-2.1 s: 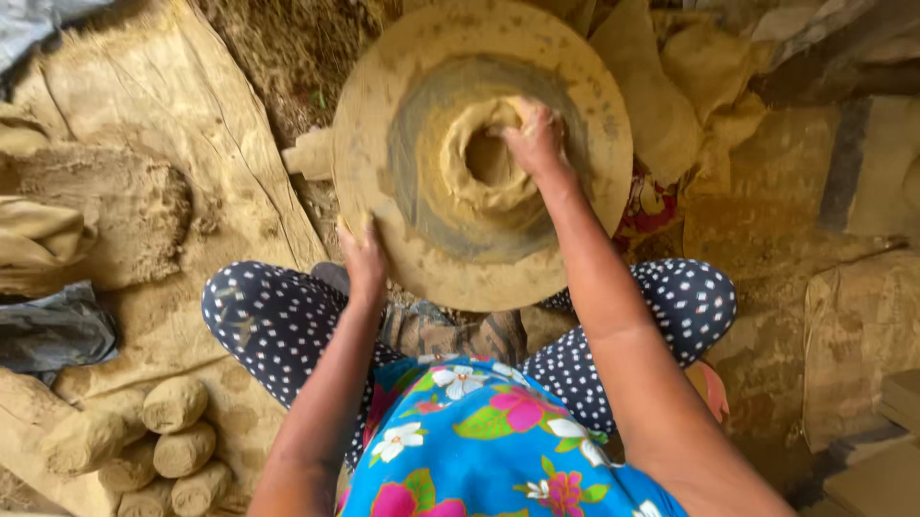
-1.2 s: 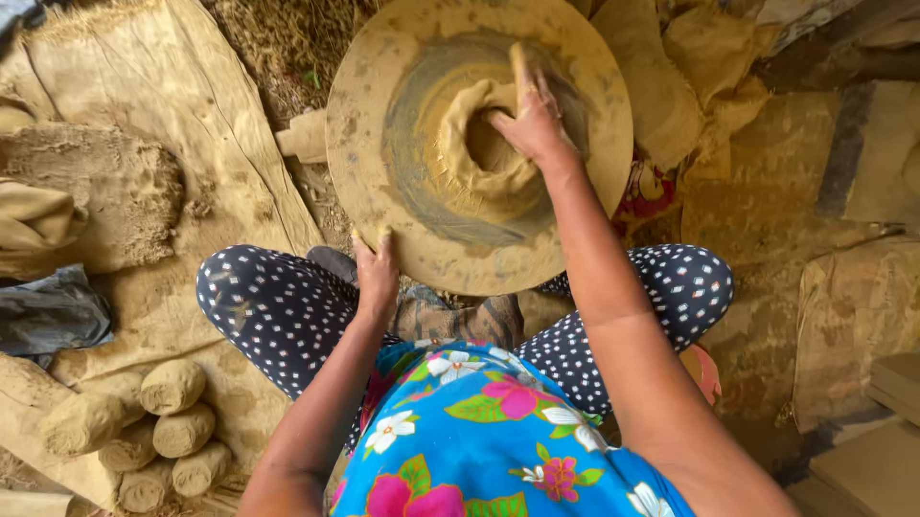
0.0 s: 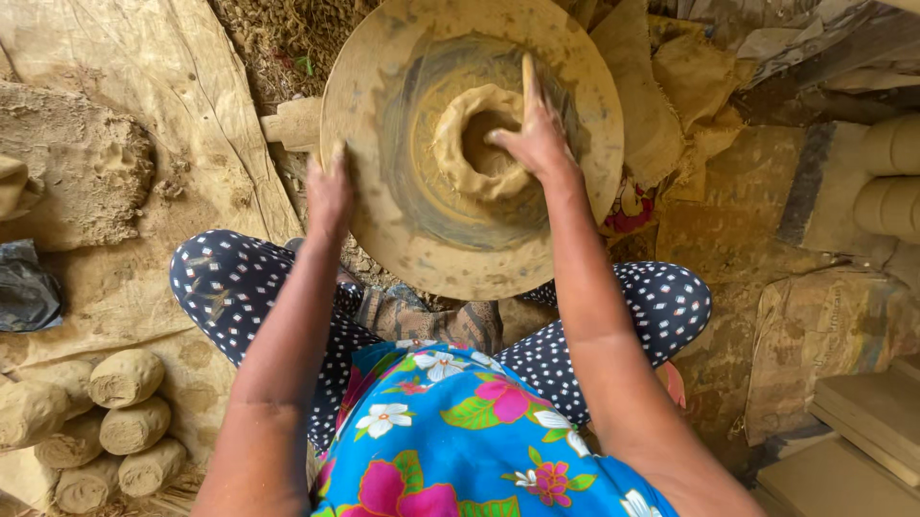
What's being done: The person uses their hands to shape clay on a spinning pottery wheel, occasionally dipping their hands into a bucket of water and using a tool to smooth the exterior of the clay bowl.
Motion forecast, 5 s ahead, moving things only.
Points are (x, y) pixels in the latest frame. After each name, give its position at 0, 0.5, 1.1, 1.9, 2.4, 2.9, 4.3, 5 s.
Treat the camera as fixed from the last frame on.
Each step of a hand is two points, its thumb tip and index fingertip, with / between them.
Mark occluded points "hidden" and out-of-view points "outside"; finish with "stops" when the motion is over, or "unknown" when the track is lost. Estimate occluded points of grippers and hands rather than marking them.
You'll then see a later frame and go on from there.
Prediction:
round pottery wheel: (471, 146) (468, 141) (467, 133) (473, 123) (443, 127) (454, 115) (422, 123) (494, 179)
clay bowl: (486, 142) (484, 139) (483, 127) (492, 115) (500, 168) stops
pink cloth strip: hidden hidden hidden hidden (620, 408) (620, 408) hidden (592, 398)
left hand: (341, 147)/(304, 147) (373, 204)/(324, 197) (370, 206)/(330, 203) (333, 147)/(313, 131) (286, 111)/(295, 111) (264, 103)/(301, 95) (246, 126)/(258, 116) (403, 155)/(373, 101)
right hand: (490, 124)/(514, 56) (490, 119)/(533, 42) (489, 115)/(532, 44) (558, 104)/(543, 71) (774, 387)/(782, 367) (629, 448)/(615, 440) (593, 359)/(594, 375) (615, 383)/(621, 383)

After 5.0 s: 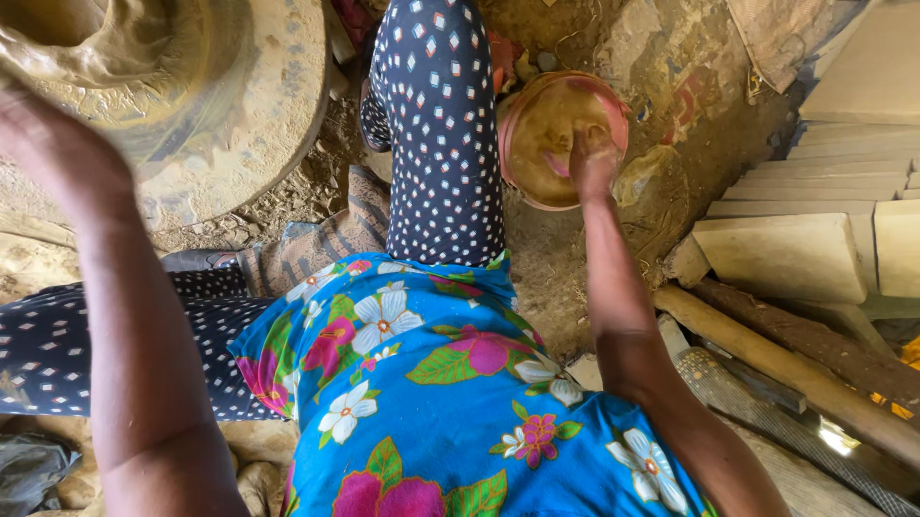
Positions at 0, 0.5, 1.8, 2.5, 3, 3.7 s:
round pottery wheel: (93, 36) (93, 36) (93, 36) (93, 36) (211, 16) (262, 36)
clay bowl: (69, 26) (69, 26) (69, 26) (69, 26) outside (248, 13)
pink cloth strip: (562, 162) (654, 153) hidden outside outside outside
left hand: (55, 99)/outside (631, 151)/(693, 58) unknown
right hand: (573, 128)/(583, 121) (668, 164)/(681, 131) (538, 203)/(558, 183) outside outside outside

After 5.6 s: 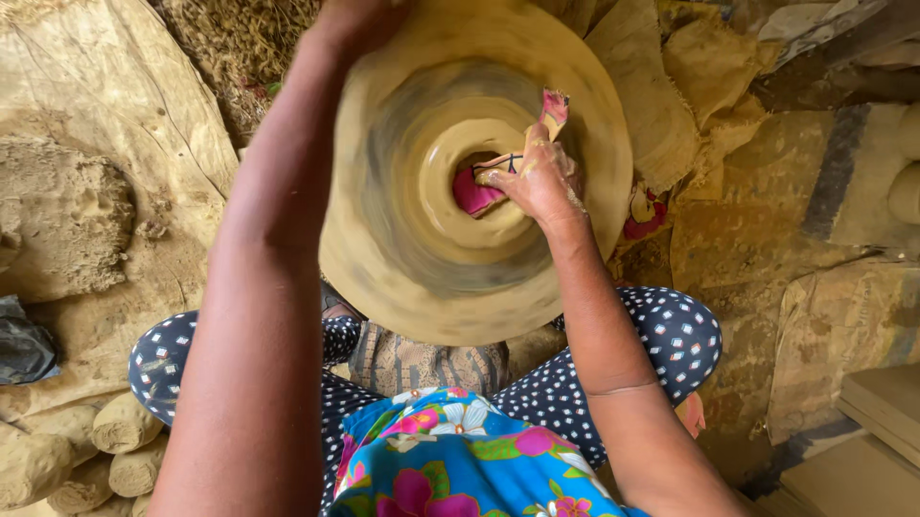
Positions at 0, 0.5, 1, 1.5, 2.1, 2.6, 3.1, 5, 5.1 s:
pink cloth strip: (513, 164) (510, 156) (509, 159) (509, 159) (513, 162) (512, 159) (514, 160) (521, 148) (522, 139)
left hand: outside (317, 221)/(271, 199) (334, 64)/(347, 77) (344, 104)/(287, 69) (357, 285)/(344, 266) (346, 4)/(347, 10) (446, 369)/(438, 351) (324, 134)/(330, 134) (333, 213)/(332, 204)
right hand: (481, 178)/(530, 138) (481, 171)/(528, 130) (482, 171)/(527, 131) (482, 171)/(527, 133) (488, 166)/(530, 125) (487, 171)/(531, 125) (489, 166)/(529, 128) (493, 154)/(527, 136) (494, 148)/(529, 131)

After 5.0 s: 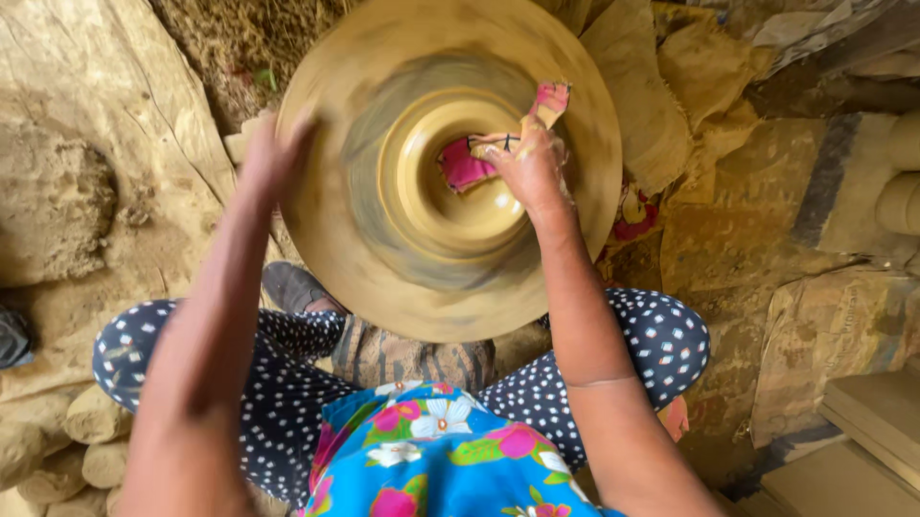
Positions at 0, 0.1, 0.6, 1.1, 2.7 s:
left hand: (310, 121)/(316, 121) (316, 202)/(316, 193) (373, 29)/outside (426, 355)/(420, 337) (424, 356)/(413, 328)

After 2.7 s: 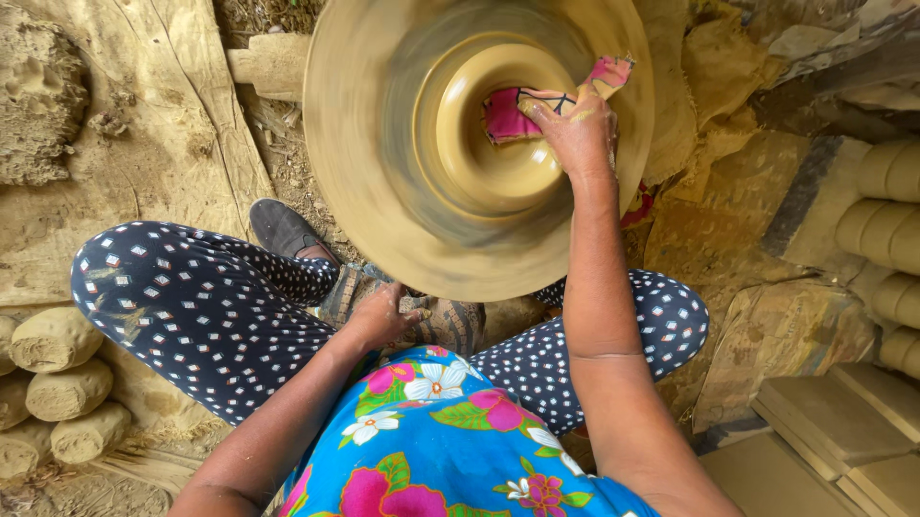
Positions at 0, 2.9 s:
left hand: (418, 315)/(408, 286) (363, 6)/(349, 4)
right hand: (524, 102)/(562, 98) (556, 94)/(573, 100)

